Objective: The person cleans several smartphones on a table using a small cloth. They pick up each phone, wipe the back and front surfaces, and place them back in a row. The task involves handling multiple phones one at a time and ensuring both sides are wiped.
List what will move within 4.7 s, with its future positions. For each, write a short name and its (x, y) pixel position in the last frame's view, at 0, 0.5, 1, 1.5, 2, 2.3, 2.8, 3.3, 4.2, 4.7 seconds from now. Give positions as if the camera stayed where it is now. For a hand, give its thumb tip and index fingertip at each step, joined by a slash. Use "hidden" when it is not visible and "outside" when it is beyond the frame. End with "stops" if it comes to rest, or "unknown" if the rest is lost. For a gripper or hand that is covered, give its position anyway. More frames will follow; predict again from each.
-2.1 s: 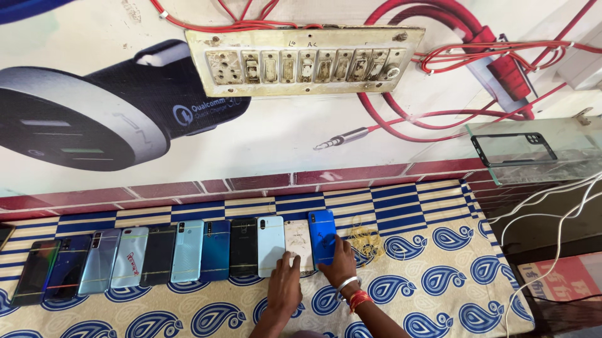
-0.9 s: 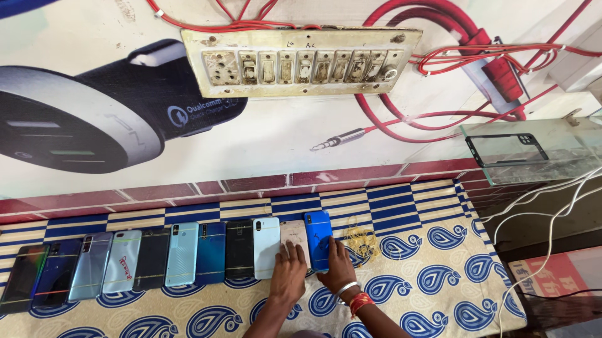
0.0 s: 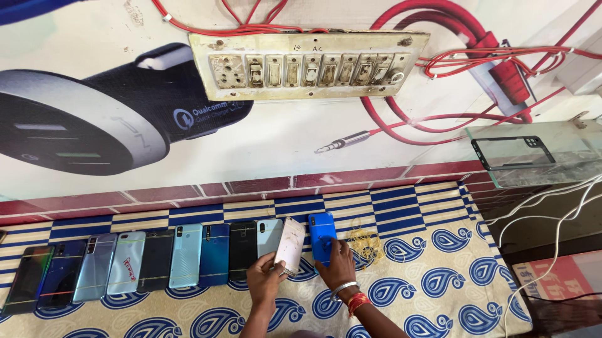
white and rose-gold smartphone: (290, 245) (301, 249) (302, 244) (302, 243) (302, 243) (306, 245) (313, 245) (316, 252) (300, 256) (288, 264)
left hand: (285, 259)/(280, 250) (310, 271)/(305, 260) (305, 275)/(304, 268) (296, 271)/(298, 267) (301, 269)/(298, 264) (302, 269)/(293, 262) (310, 273)/(306, 263) (327, 295)/(319, 268) (297, 278)/(291, 266) (291, 291)/(285, 277)
right hand: (312, 259)/(331, 229) (311, 230)/(291, 242) (327, 226)/(288, 234) (326, 227)/(290, 232) (321, 227)/(290, 230) (323, 230)/(296, 234) (315, 238)/(306, 239) (331, 237)/(302, 239) (302, 253)/(298, 252) (280, 279)/(297, 268)

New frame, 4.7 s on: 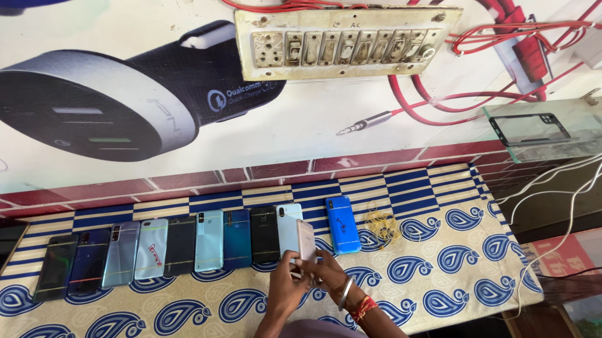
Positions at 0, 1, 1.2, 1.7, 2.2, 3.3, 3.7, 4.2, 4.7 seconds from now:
white and rose-gold smartphone: (306, 248) (317, 231) (314, 230) stops
teal-blue gradient smartphone: (237, 238) (237, 238) (237, 238) (237, 238) (238, 232) (247, 236) (257, 246) (264, 236) (267, 239)
left hand: (310, 274)/(303, 260) (286, 266)/(278, 250) (273, 259)/(262, 254) (236, 257)/(239, 261) (241, 247)/(237, 251) (264, 258)/(255, 248) (283, 265)/(277, 261) (293, 273)/(286, 262) (278, 255)/(274, 248)
right hand: (300, 262)/(313, 253) (305, 243)/(325, 231) (303, 240)/(329, 220) (302, 243)/(330, 217) (302, 242)/(327, 221) (279, 237)/(282, 233) (290, 231)/(265, 239) (293, 227)/(267, 233) (297, 226)/(270, 239)

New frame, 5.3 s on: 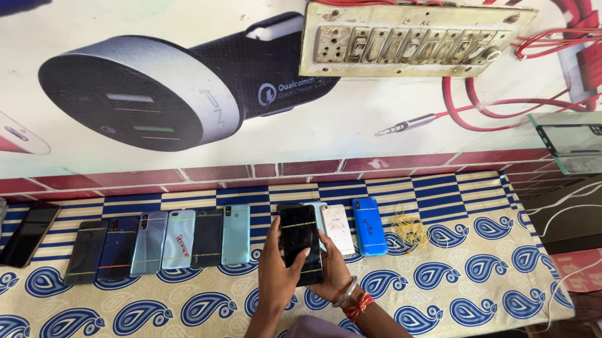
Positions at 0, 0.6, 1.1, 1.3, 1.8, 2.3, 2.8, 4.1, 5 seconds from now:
teal-blue gradient smartphone: (301, 245) (302, 245) (304, 243) (304, 242) (303, 244) (299, 247) (288, 262) (290, 266) (293, 267)
left hand: (309, 251)/(276, 217) (308, 247)/(278, 212) (309, 247)/(281, 212) (310, 246)/(281, 211) (304, 242)/(278, 213) (284, 243)/(275, 220) (283, 254)/(271, 245) (284, 232)/(276, 230) (267, 229)/(281, 232)
right hand: (323, 230)/(296, 238) (323, 232)/(296, 243) (326, 230)/(297, 241) (327, 229)/(299, 241) (325, 229)/(296, 241) (318, 231)/(291, 245) (302, 244)/(287, 251) (303, 242)/(274, 264) (304, 242)/(273, 263)

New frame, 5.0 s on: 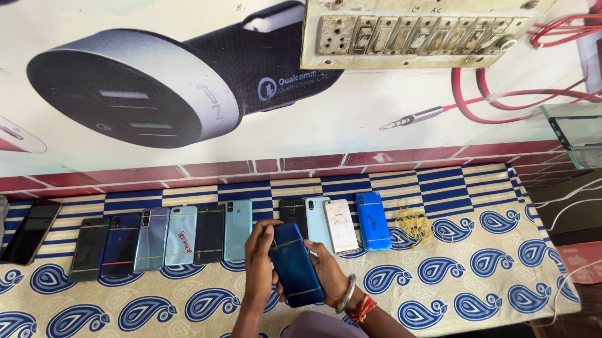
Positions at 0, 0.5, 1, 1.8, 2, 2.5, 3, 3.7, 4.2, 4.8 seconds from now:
teal-blue gradient smartphone: (295, 264) (297, 262) (298, 262) (310, 255) (311, 256) (308, 257) stops
left hand: (268, 226)/(284, 229) (273, 221)/(287, 224) (275, 219)/(288, 222) (284, 235)/(292, 213) (284, 231)/(294, 215) (277, 234)/(294, 221) (281, 231)/(293, 222) (288, 237)/(302, 220) (292, 226)/(293, 215) (299, 239)/(303, 234)
right hand: (307, 238)/(276, 260) (311, 235)/(280, 258) (313, 235)/(282, 254) (334, 226)/(296, 243) (335, 226)/(295, 246) (330, 229)/(292, 248) (328, 229)/(294, 245) (328, 230)/(296, 243) stops

